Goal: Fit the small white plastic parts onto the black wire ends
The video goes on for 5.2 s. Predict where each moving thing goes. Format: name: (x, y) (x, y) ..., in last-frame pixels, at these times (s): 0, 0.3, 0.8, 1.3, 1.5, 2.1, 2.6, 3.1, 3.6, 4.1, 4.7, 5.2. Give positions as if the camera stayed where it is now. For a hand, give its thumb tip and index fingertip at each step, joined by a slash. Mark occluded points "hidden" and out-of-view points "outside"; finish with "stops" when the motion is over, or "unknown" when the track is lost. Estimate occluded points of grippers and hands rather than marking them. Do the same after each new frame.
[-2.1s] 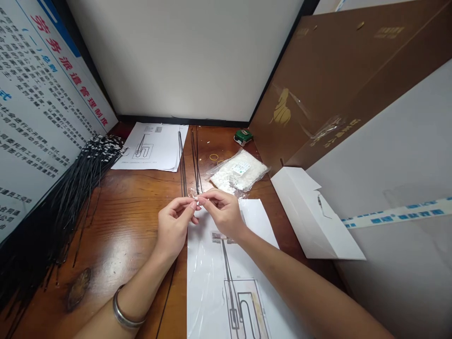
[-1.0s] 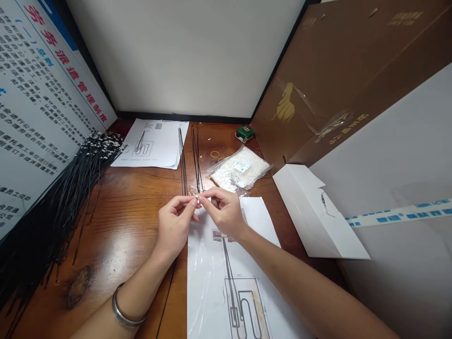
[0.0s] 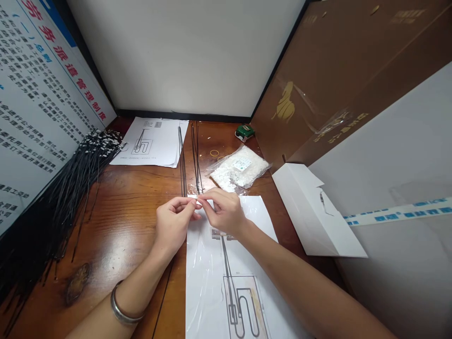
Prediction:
thin black wire: (171, 268) (171, 268) (172, 268) (172, 268) (172, 268) (173, 268) (172, 268) (171, 268) (171, 268) (172, 267) (188, 268) (173, 269)

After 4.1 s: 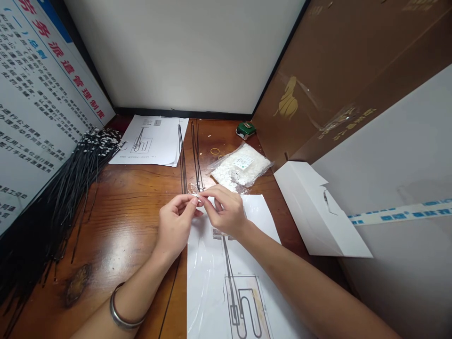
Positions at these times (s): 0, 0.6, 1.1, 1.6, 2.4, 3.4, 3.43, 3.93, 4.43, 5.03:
thin black wire: (173, 268) (189, 269) (174, 270) hidden hidden hidden hidden hidden hidden hidden
thin black wire: hidden hidden hidden (199, 163) (199, 163) (197, 161) (198, 161) (196, 233) (190, 280) (190, 287)
small white plastic part: hidden hidden hidden hidden (235, 175) (231, 172) (231, 172) (193, 197) (199, 191) (201, 192)
left hand: (200, 198)/(201, 200) (197, 205)/(203, 210) (197, 201)/(200, 202) (182, 215)/(184, 205) (188, 181)/(189, 182) (192, 169)/(187, 175) (191, 169)/(187, 177) (191, 250)/(192, 259) (158, 338)/(159, 330) (208, 214)/(202, 226)
right hand: (204, 197)/(199, 199) (203, 201)/(197, 201) (202, 197)/(198, 199) (243, 160)/(237, 160) (239, 178)/(235, 179) (235, 173)/(227, 171) (234, 173)/(227, 171) (198, 200)/(188, 200) (207, 193)/(196, 193) (207, 195)/(196, 195)

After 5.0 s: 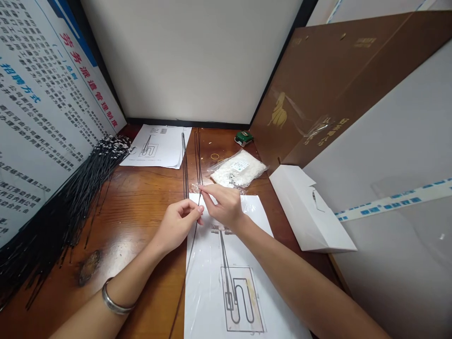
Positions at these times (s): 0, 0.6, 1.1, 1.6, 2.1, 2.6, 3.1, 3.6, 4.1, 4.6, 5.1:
thin black wire: (188, 262) (165, 260) (165, 258) (163, 256) (162, 258) (161, 260) (160, 260) (160, 260) (161, 259) stops
left hand: (206, 206)/(201, 218) (195, 195)/(195, 198) stops

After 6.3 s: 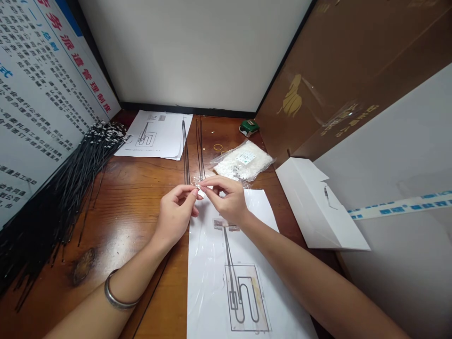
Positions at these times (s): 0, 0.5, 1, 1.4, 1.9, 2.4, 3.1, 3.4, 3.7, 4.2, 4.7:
right hand: (203, 187)/(200, 189) (203, 189)/(202, 192) (204, 189)/(200, 193) (205, 192)/(198, 197) (206, 193)/(198, 199) (207, 192)/(199, 199) (204, 191)/(200, 195) (205, 191)/(200, 195) (205, 191)/(200, 196) (204, 192)/(198, 197) (201, 191)/(202, 192)

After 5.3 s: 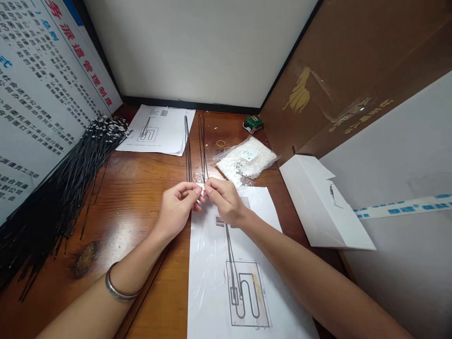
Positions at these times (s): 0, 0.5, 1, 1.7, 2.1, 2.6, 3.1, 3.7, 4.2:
left hand: (205, 188)/(203, 191) (207, 190)/(204, 194) (204, 191)/(202, 195) (205, 190)/(203, 192) (205, 188)/(204, 194) (206, 187)/(204, 190) (205, 188)/(204, 192) (208, 190)/(206, 195) (209, 191)/(207, 200)

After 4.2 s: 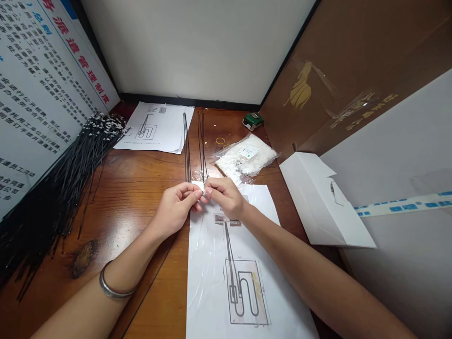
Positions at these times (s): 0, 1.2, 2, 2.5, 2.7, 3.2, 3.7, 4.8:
thin black wire: (158, 263) (157, 265) (158, 262) (159, 263) (160, 263) (174, 263) (173, 263) (156, 264)
left hand: (207, 190)/(205, 198) (201, 193)/(203, 191) (204, 189)/(204, 194) (203, 191)/(202, 195) (202, 188)/(199, 193) (201, 193)/(204, 197) (200, 195)/(204, 195) (199, 191)/(201, 190)

